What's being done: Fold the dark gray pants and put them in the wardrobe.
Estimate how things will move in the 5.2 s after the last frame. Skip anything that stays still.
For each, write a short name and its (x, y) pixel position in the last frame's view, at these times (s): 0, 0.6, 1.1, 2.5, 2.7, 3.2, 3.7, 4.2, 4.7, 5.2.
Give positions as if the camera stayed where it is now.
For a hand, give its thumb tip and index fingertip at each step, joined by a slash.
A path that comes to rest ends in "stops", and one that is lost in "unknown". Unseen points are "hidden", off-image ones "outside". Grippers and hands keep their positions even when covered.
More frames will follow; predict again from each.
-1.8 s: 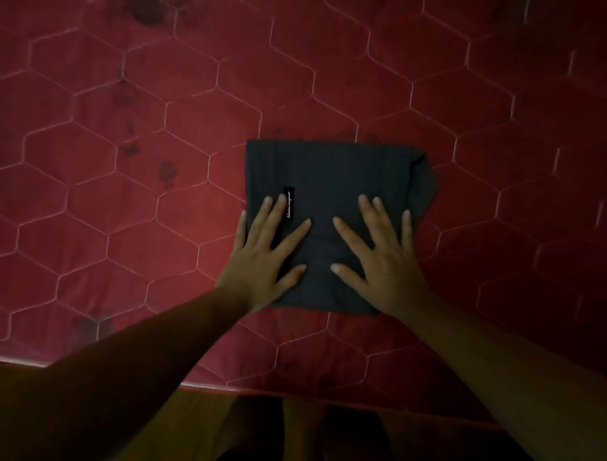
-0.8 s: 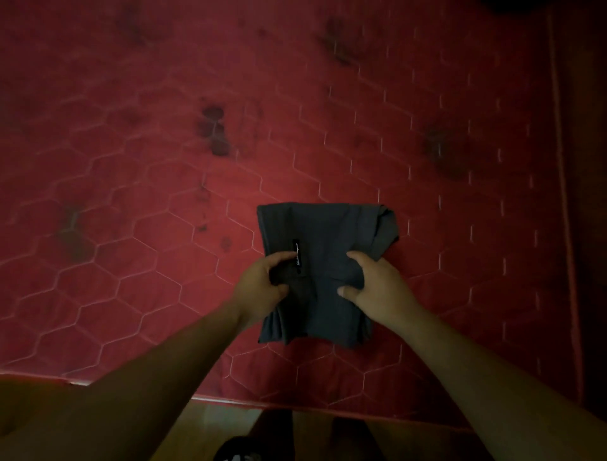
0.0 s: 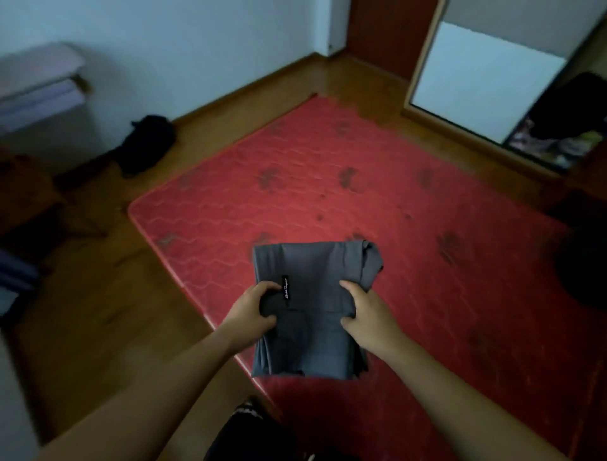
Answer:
folded dark gray pants: (312, 309) (54, 305) outside outside (26, 71) (114, 37) (188, 14) outside outside outside
left hand: (272, 322)/(280, 290) (1, 336)/outside outside outside outside/(4, 53) (95, 34)/(102, 24) (175, 9)/outside outside outside outside
right hand: (344, 316)/(341, 280) (90, 290)/(75, 257) outside (16, 78)/(24, 66) (41, 69)/(50, 58) (123, 34)/(133, 27) (195, 13)/(206, 6) outside outside outside

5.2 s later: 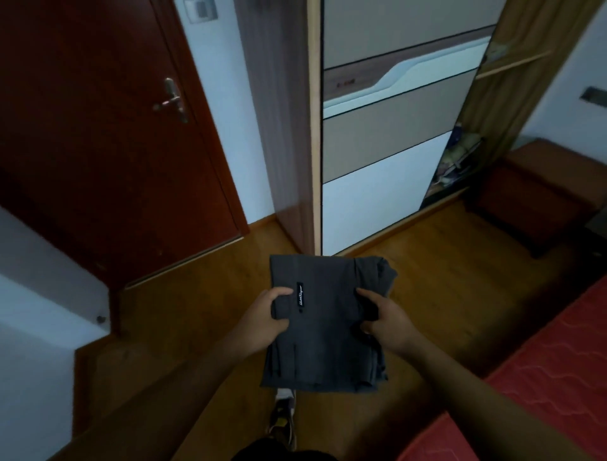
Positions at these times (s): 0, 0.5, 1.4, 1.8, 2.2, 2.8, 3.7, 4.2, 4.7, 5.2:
folded dark gray pants: (325, 323) (394, 232) (542, 157) (586, 127) (596, 101) (565, 53) (501, 31) (481, 44) (479, 45) (474, 51)
left hand: (288, 321)/(294, 292) (366, 215)/(379, 199) (517, 143)/(531, 130) (561, 115)/(578, 102) (571, 92)/(583, 80) (545, 53)/(547, 41) (487, 35)/(483, 26) (468, 47)/(459, 44) (469, 42)/(458, 34) (467, 52)/(453, 48)
right hand: (363, 325)/(358, 288) (425, 243)/(434, 221) (578, 161)/(584, 148) outside outside (585, 53)/(573, 42) (514, 24)/(506, 17) (493, 34)/(486, 28) (485, 36)/(480, 32) (477, 46)/(471, 42)

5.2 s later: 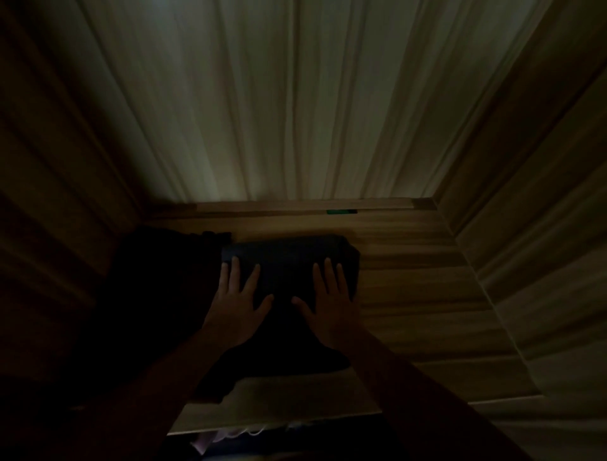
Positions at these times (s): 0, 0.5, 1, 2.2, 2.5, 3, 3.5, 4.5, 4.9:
white and taupe sliding wardrobe door: outside outside outside outside outside outside outside (173, 147) (278, 151)
left hand: (272, 293)/(255, 261) (266, 289)/(248, 255) (247, 353)/(230, 314) unknown
right hand: (294, 296)/(317, 263) (295, 283)/(317, 252) (285, 335)/(303, 307) unknown

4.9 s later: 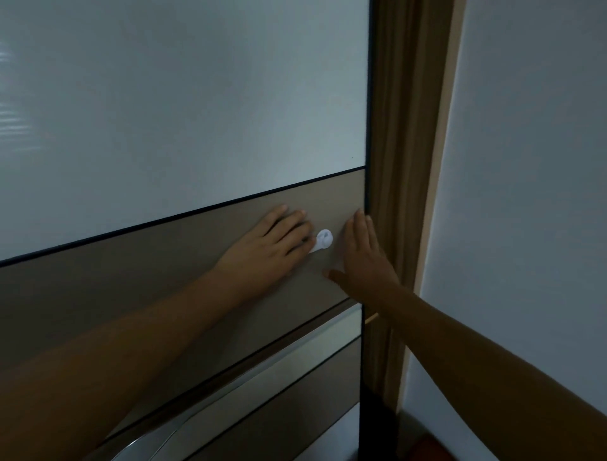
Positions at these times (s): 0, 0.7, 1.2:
white and taupe sliding wardrobe door: (204, 242) (281, 221) (301, 213)
left hand: (290, 247)/(310, 227) (345, 234)/(367, 207) (362, 227)/(384, 201)
right hand: (324, 271)/(354, 217) (369, 281)/(382, 231) (383, 278)/(388, 235)

